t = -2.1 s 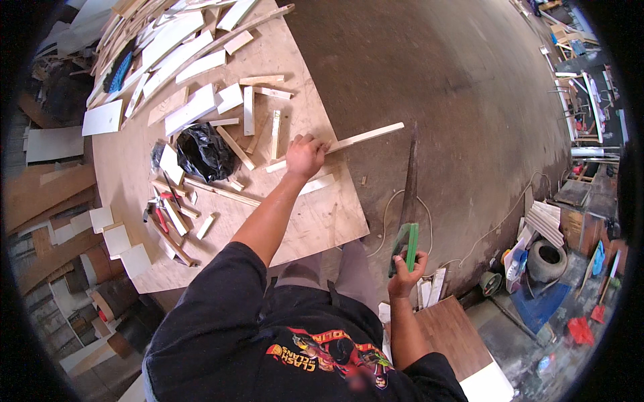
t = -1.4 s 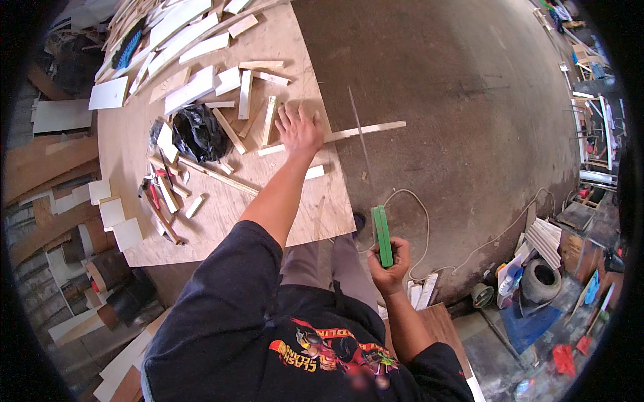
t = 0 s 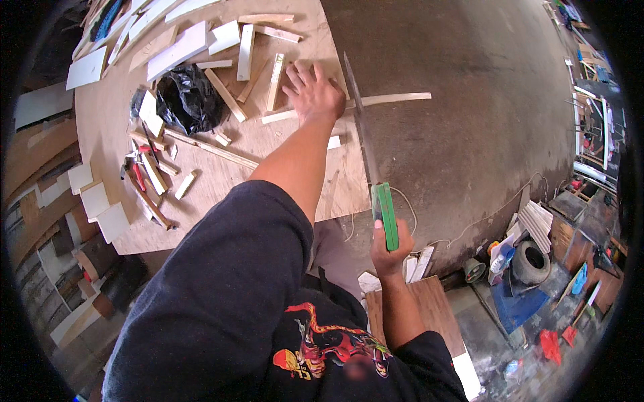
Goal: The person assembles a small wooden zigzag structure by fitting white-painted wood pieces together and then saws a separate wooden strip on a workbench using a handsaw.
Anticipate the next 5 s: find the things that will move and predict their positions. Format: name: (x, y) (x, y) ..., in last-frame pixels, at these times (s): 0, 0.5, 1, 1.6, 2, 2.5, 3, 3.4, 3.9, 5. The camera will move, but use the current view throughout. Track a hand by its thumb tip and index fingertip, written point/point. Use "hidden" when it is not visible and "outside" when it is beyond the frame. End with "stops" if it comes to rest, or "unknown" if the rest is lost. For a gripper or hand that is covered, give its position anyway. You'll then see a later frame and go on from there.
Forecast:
handsaw with green handle: (373, 169) (376, 169) (375, 170) (374, 171) (376, 177) (375, 182) (373, 143) (372, 143) (369, 146) (367, 137)
right hand: (377, 221)/(383, 224) (382, 220)/(387, 222) (383, 221)/(388, 225) (383, 226)/(390, 230) (382, 236)/(389, 243) (381, 238)/(385, 241) (379, 197)/(382, 198) (378, 197)/(382, 197) (375, 203)/(380, 204) (375, 197)/(380, 200)

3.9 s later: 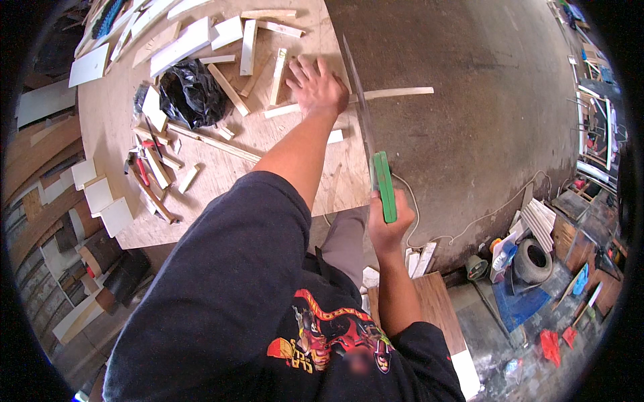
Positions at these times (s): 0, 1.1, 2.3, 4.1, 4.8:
handsaw with green handle: (370, 141) (368, 132) (368, 124) (365, 128) (364, 133)
right hand: (376, 197)/(381, 199) (376, 191)/(381, 195) (372, 177)/(376, 179) (368, 185)/(372, 189) (367, 185)/(372, 188)

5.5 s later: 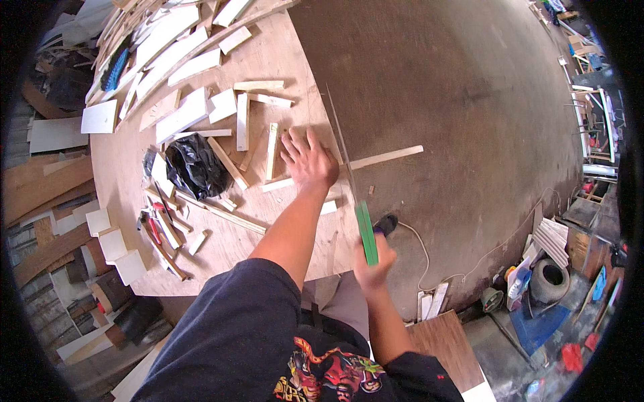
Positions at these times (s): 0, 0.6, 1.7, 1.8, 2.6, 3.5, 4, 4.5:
handsaw with green handle: (354, 189) (360, 208) (368, 217) (370, 221) (361, 190) (360, 176) (359, 174) (362, 186)
right hand: (361, 246)/(365, 250) (370, 259)/(373, 261) (377, 267)/(382, 272) (379, 270)/(384, 275) (374, 244)/(379, 248) (373, 228)/(379, 234) (371, 225)/(378, 230) (373, 235)/(381, 241)

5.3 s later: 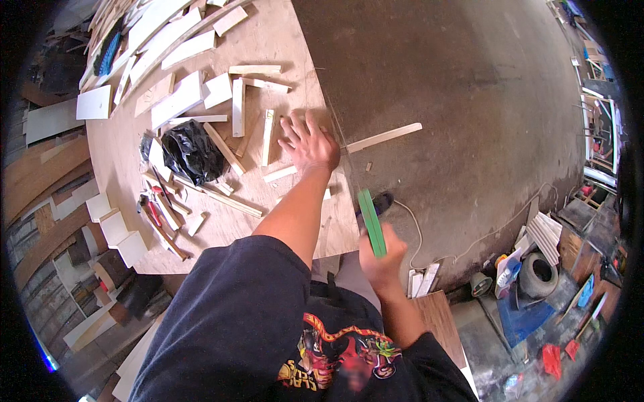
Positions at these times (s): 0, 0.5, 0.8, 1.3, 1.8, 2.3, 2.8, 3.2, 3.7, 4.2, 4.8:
handsaw with green handle: (356, 179) (353, 163) (354, 165) (353, 162) (355, 173) (355, 171) (357, 192) (354, 171) (356, 180) (357, 190) (358, 193)
right hand: (366, 224)/(372, 230) (362, 214)/(367, 218) (365, 218)/(370, 222) (366, 218)/(372, 222) (362, 222)/(367, 227) (360, 225)/(364, 229) (362, 243)/(364, 246) (361, 222)/(362, 223) (359, 230)/(364, 234) (363, 237)/(367, 240) (366, 244)/(369, 248)

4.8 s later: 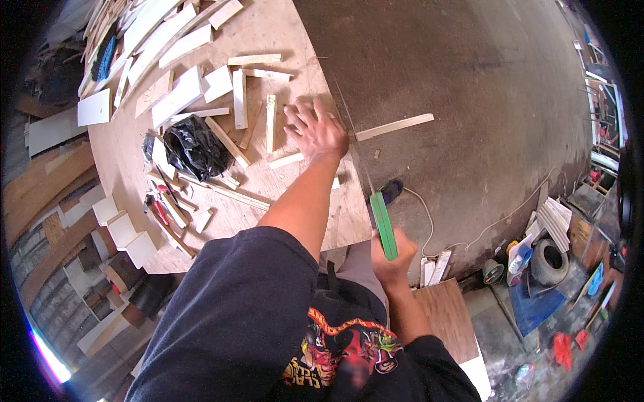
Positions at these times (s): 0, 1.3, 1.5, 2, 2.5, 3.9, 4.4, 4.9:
handsaw with green handle: (367, 181) (366, 158) (369, 183) (366, 166) (365, 158) (381, 167) (392, 166) (405, 165)
long pale wooden strip: (350, 139) (352, 133) (351, 138) (350, 136) (351, 135) (311, 150) (294, 143) (336, 129)
left hand: (328, 116)/(313, 97) (330, 115)/(314, 96) (329, 116)/(313, 96) (327, 113)/(313, 96) (328, 115)/(314, 95) (338, 137)/(332, 120) (279, 132)/(274, 133) (306, 135)/(308, 139)
right hand: (378, 233)/(381, 237) (374, 211)/(377, 212) (380, 232)/(381, 233) (375, 223)/(381, 229) (374, 209)/(379, 212) (382, 219)/(390, 223) (394, 223)/(402, 219) (404, 216)/(410, 216)

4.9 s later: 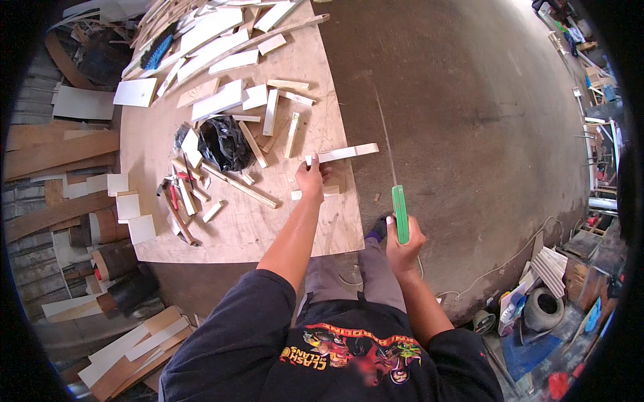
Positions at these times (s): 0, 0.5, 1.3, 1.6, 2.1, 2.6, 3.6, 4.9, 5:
handsaw with green handle: (393, 175) (381, 177) (370, 185) (365, 188) (364, 194) (365, 197) (363, 166) (358, 170) (358, 164)
left hand: (316, 155)/(318, 161) (324, 155)/(307, 143) (333, 138)/(320, 121) stops
right hand: (391, 219)/(396, 220) (381, 220)/(387, 220) (373, 232)/(379, 229) (368, 234)/(374, 233) (367, 239)/(372, 236) (370, 243)/(375, 244) (370, 206)/(373, 207) (363, 204)/(367, 205) (363, 202)/(367, 203)

